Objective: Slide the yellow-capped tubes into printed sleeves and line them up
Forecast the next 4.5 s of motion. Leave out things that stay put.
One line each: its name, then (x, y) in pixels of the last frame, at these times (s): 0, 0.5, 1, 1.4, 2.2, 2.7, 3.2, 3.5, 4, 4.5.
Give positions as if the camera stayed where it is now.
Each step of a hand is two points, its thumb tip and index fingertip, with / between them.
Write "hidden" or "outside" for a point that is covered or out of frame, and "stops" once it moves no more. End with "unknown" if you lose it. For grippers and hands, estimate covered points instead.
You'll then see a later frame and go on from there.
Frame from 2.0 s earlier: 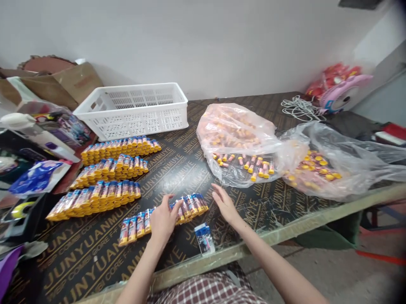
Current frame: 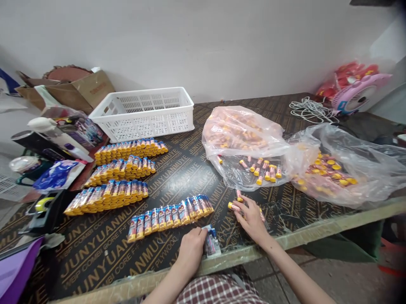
yellow-capped tube: (235, 207) (234, 201) (223, 208) (209, 211) (206, 230) (206, 230) (206, 230) (186, 213) hidden hidden
clear sleeve with blue printed top: (211, 239) (207, 235) (190, 205) (190, 206) (203, 222) (203, 222) (202, 222) (184, 208) hidden hidden
left hand: (201, 234)/(206, 235) (202, 232)/(200, 236) (187, 201)/(185, 203) (182, 201)/(183, 205) (205, 219)/(208, 222) (206, 221)/(208, 225) (206, 221)/(208, 226) (189, 208)/(185, 207) (190, 212)/(186, 213) (202, 234)/(202, 236)
right hand: (237, 210)/(233, 202) (232, 205)/(233, 202) (222, 213)/(219, 203) (215, 220)/(211, 212) (213, 239)/(203, 207) (214, 241)/(205, 207) (213, 241)/(206, 206) (211, 230)/(216, 194) (234, 192)/(237, 181) (239, 192)/(237, 184)

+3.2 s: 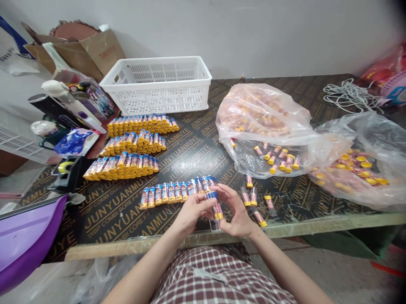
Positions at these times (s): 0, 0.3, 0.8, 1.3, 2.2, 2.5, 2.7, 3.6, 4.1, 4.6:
yellow-capped tube: (217, 209) (197, 190) hidden hidden hidden hidden hidden hidden hidden hidden
yellow-capped tube: (249, 180) (249, 180) (249, 180) (255, 177) (226, 187) (222, 189) (213, 191) (219, 211) stops
clear sleeve with blue printed top: (214, 201) (196, 185) hidden hidden hidden hidden hidden hidden hidden hidden
clear sleeve with blue printed top: hidden (215, 217) (215, 217) (217, 216) (201, 185) (201, 185) (203, 184) (217, 203) stops
left hand: (219, 200)/(219, 205) (201, 186)/(196, 185) (200, 190)/(196, 191) (209, 211)/(209, 213) (197, 177)/(195, 180) (194, 176)/(193, 180) (195, 177)/(194, 181) (221, 201)/(221, 207) stops
right hand: (222, 219)/(219, 187) (222, 209)/(231, 176) (247, 177)/(252, 167) (251, 177)/(250, 170) (233, 199)/(232, 190) (230, 201)/(228, 192) (225, 204)/(221, 195) (225, 220)/(219, 188) (225, 220)/(221, 187) (223, 220)/(222, 186)

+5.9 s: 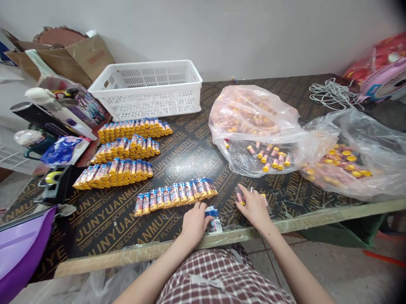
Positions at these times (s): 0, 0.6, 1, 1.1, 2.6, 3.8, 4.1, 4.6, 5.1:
yellow-capped tube: (240, 197) (242, 190) (239, 188) (236, 188) (214, 212) (165, 196) hidden hidden hidden
yellow-capped tube: (251, 191) (251, 191) (251, 191) (251, 191) (251, 191) (251, 191) (251, 191) (242, 196) (234, 204)
clear sleeve with blue printed top: (213, 219) (213, 219) (210, 210) (203, 197) (211, 204) (164, 192) hidden hidden hidden
left hand: (210, 216)/(207, 212) (206, 215)/(206, 217) (209, 207)/(204, 206) (209, 200)/(201, 193) (216, 203)/(216, 201) (174, 188)/(165, 183) (201, 207)/(199, 209) (204, 214)/(204, 216) (209, 214)/(207, 216)
right hand: (240, 199)/(238, 185) (241, 191)/(238, 187) (242, 191)/(241, 186) (241, 192)/(240, 185) (221, 220)/(212, 190) (243, 189)/(246, 174) (253, 182)/(255, 175) (239, 199)/(242, 195) (229, 206)/(229, 203)

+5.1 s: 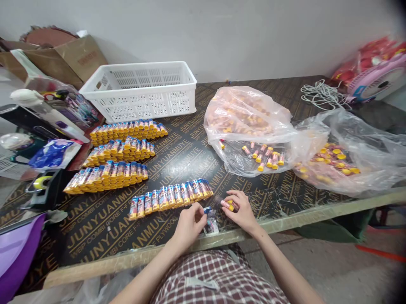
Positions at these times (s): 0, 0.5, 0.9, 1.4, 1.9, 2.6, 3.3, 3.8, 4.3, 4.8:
yellow-capped tube: (227, 205) (223, 186) (216, 193) (202, 205) (208, 215) (204, 215) hidden hidden hidden hidden
yellow-capped tube: (232, 205) (232, 205) (232, 205) (232, 205) (232, 205) (232, 205) (232, 205) (232, 203) (231, 196) (224, 188)
clear sleeve with blue printed top: (209, 215) (193, 190) (193, 191) (197, 198) (206, 208) (201, 207) hidden hidden hidden hidden
clear sleeve with blue printed top: hidden (207, 222) (207, 222) (207, 222) (207, 222) (207, 222) (207, 222) (208, 220) (207, 219) (195, 196)
left hand: (205, 215)/(203, 217) (192, 187)/(190, 191) (188, 185)/(189, 192) (200, 193)/(201, 190) (212, 207)/(212, 203) (207, 206)/(206, 203) (178, 196)/(173, 200) (203, 215)/(200, 215) (199, 214)/(200, 217) (199, 199)/(193, 193)
right hand: (225, 206)/(225, 203) (227, 195)/(226, 185) (221, 203)/(217, 193) (213, 212)/(208, 192) (217, 224)/(205, 196) (212, 224)/(207, 190) (232, 193)/(233, 180) (230, 205)/(233, 204) (230, 197)/(228, 191) (233, 197)/(228, 189)

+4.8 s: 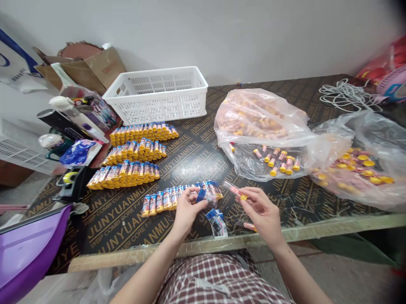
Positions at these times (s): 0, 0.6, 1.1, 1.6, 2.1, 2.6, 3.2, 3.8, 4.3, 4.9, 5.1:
yellow-capped tube: (235, 191) (221, 194) (213, 204) (218, 216) (219, 217) (220, 216) (160, 199) hidden hidden hidden hidden
yellow-capped tube: (250, 226) (250, 226) (250, 226) (250, 226) (250, 226) (250, 226) (250, 226) (246, 225) (242, 208) (232, 193) (229, 194)
clear sleeve with blue printed top: (206, 197) (202, 193) (206, 196) (215, 208) (217, 209) (217, 209) (158, 194) hidden hidden hidden hidden
clear sleeve with blue printed top: (217, 223) (217, 223) (217, 223) (217, 223) (217, 223) (217, 223) (217, 223) (217, 221) (217, 222) (207, 194) (203, 190)
left hand: (209, 201)/(203, 195) (196, 185)/(196, 191) (206, 191)/(206, 187) (221, 209)/(223, 212) (222, 212)/(223, 216) (222, 211)/(224, 216) (168, 194)/(159, 199) (213, 219)/(209, 219) (208, 217)/(209, 220) (204, 195)/(200, 190) (201, 191)/(196, 186)
right hand: (243, 200)/(239, 192) (231, 207)/(226, 197) (225, 212)/(219, 198) (225, 224)/(219, 193) (226, 228)/(222, 194) (226, 229)/(224, 193) (242, 205)/(240, 190) (246, 228)/(247, 224) (240, 207)/(242, 209) (238, 202)/(237, 193) (236, 203)/(235, 195)

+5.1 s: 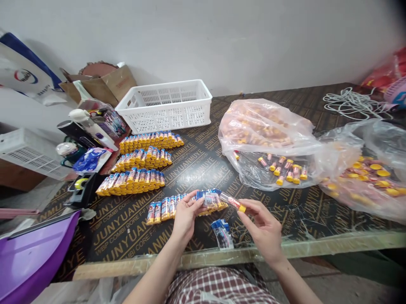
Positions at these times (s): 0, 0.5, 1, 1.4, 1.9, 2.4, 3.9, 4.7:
yellow-capped tube: (233, 203) (227, 205) (218, 213) (223, 228) (223, 227) (218, 227) hidden hidden
clear sleeve with blue printed top: (207, 198) (206, 201) (212, 205) (221, 219) (221, 219) (217, 219) hidden hidden
handful of yellow-capped tubes: hidden hidden hidden hidden hidden hidden (275, 166) (261, 196)
left hand: (206, 199)/(201, 194) (199, 196)/(198, 200) (212, 201)/(212, 197) (225, 218)/(225, 219) (226, 219)/(225, 220) (222, 217)/(221, 219) (215, 230)/(217, 236) (222, 231)/(216, 224)
right hand: (241, 213)/(240, 205) (238, 219)/(234, 210) (230, 223)/(222, 212) (231, 238)/(221, 206) (231, 240)/(223, 206) (225, 237)/(220, 204) (268, 168)/(269, 164) (254, 203)/(254, 194)

